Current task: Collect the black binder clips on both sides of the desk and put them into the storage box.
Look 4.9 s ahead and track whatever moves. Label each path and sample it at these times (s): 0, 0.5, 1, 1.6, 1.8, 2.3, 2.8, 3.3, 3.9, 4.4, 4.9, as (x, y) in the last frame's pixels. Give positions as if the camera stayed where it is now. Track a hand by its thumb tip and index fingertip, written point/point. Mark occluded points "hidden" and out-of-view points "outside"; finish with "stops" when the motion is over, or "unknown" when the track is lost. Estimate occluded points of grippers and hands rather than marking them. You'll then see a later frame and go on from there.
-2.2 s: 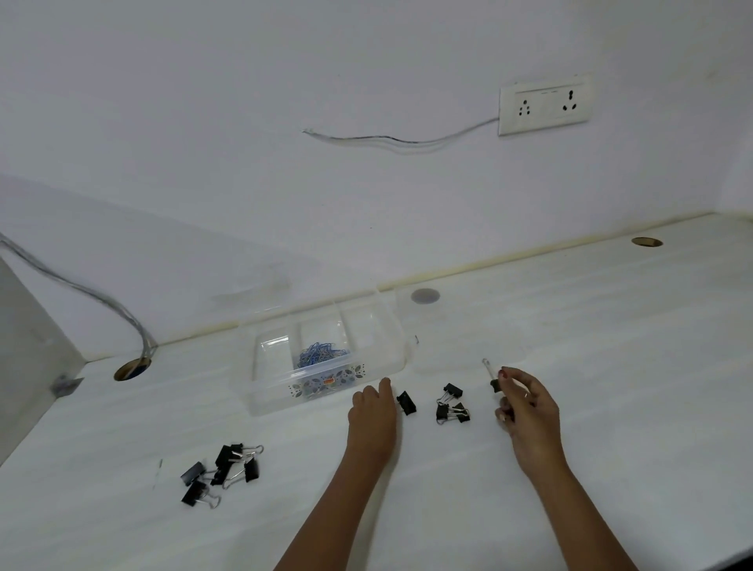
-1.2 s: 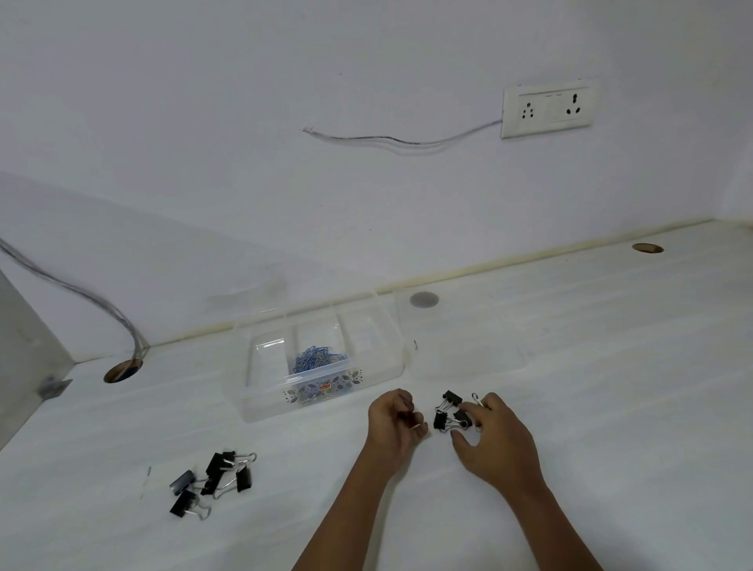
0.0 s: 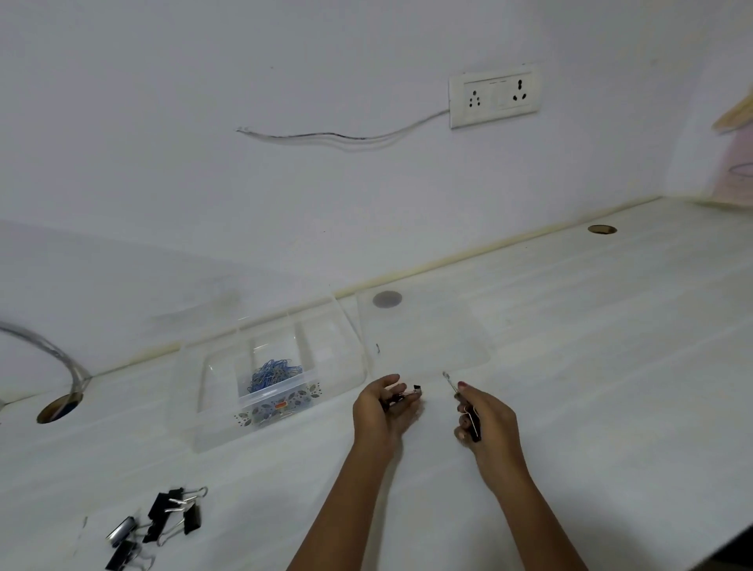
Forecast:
bunch of black binder clips: (394, 400) (423, 396) (330, 351) (327, 325) (332, 348) hidden hidden hidden hidden hidden hidden
bunch of black binder clips: (472, 421) (480, 418) (416, 396) (346, 329) (344, 332) (334, 358) stops
bunch of black binder clips: (126, 542) (126, 542) (126, 542) (126, 542) (126, 542) (126, 542) (138, 538) (71, 564) (96, 529) (133, 529) (124, 508)
bunch of black binder clips: (178, 512) (178, 512) (178, 512) (178, 512) (178, 512) (178, 512) (200, 515) (238, 486) (226, 488) (184, 489) (278, 447)
left hand: (391, 399)/(402, 383) (442, 398)/(419, 392) (342, 335)/(336, 354) (328, 333)/(316, 318) (323, 334)/(312, 313) (192, 427)/(196, 405) (143, 541)/(140, 522) (60, 555)/(57, 525) (100, 524)/(90, 530) (150, 510)/(130, 520) (125, 481)/(131, 509)
right hand: (461, 387)/(458, 402) (478, 387)/(464, 394) (399, 363)/(388, 347) (318, 288)/(310, 310) (327, 286)/(314, 306) (265, 410)/(260, 414) (170, 530)/(173, 508) (210, 462)/(194, 457) (194, 461)/(186, 463) (155, 508)/(162, 486) (263, 423)/(246, 445)

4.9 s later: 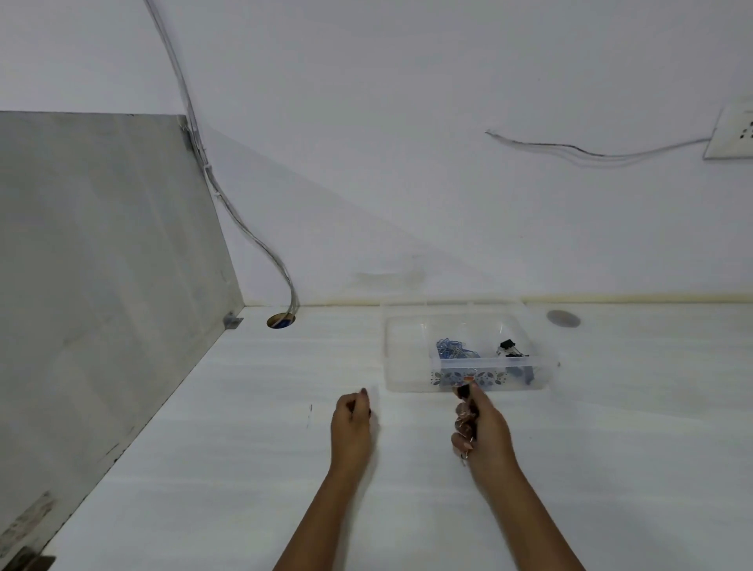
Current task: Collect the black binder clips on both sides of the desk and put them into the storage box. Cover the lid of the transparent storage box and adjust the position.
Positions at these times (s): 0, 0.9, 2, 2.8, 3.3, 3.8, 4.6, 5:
bunch of black binder clips: (356, 407) (520, 351) hidden hidden hidden hidden hidden hidden
bunch of black binder clips: (468, 412) (524, 351) hidden hidden hidden hidden hidden hidden
transparent plastic lid: (627, 358) (627, 358) (619, 354) (461, 312) (459, 355) (461, 362) (466, 396) (468, 398)
transparent storage box: (464, 351) (464, 351) (464, 387) (461, 386) (461, 386) (462, 385) (470, 419) (469, 419)
left hand: (361, 389)/(367, 410) (518, 309)/(516, 312) (503, 443)/(501, 397) (338, 292)/(355, 314) (357, 354)/(361, 356) (369, 361)/(371, 365) (369, 353)/(362, 368) (362, 353)/(363, 364)
right hand: (468, 387)/(456, 398) (539, 289)/(520, 306) (648, 335)/(641, 334) (558, 275)/(553, 268) (543, 359)/(549, 348) (560, 370)/(560, 355) (546, 355)/(558, 372) (544, 358)/(551, 375)

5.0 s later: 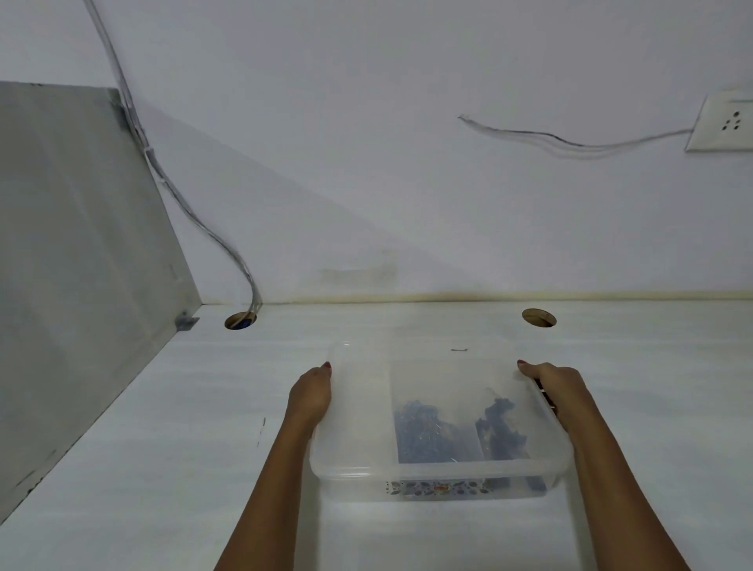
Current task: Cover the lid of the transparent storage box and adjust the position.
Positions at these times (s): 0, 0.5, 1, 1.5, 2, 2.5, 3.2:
left hand: (321, 361)/(324, 371) (335, 340)/(330, 363) (333, 330)/(330, 355) (325, 387)/(318, 421) (317, 387)/(313, 415) (323, 389)/(322, 410) (388, 478)/(339, 396)
right hand: (517, 364)/(524, 382) (514, 355)/(520, 373) (508, 340)/(512, 356) (542, 397)/(555, 443) (545, 401)/(561, 448) (544, 394)/(553, 439) (503, 505)/(523, 412)

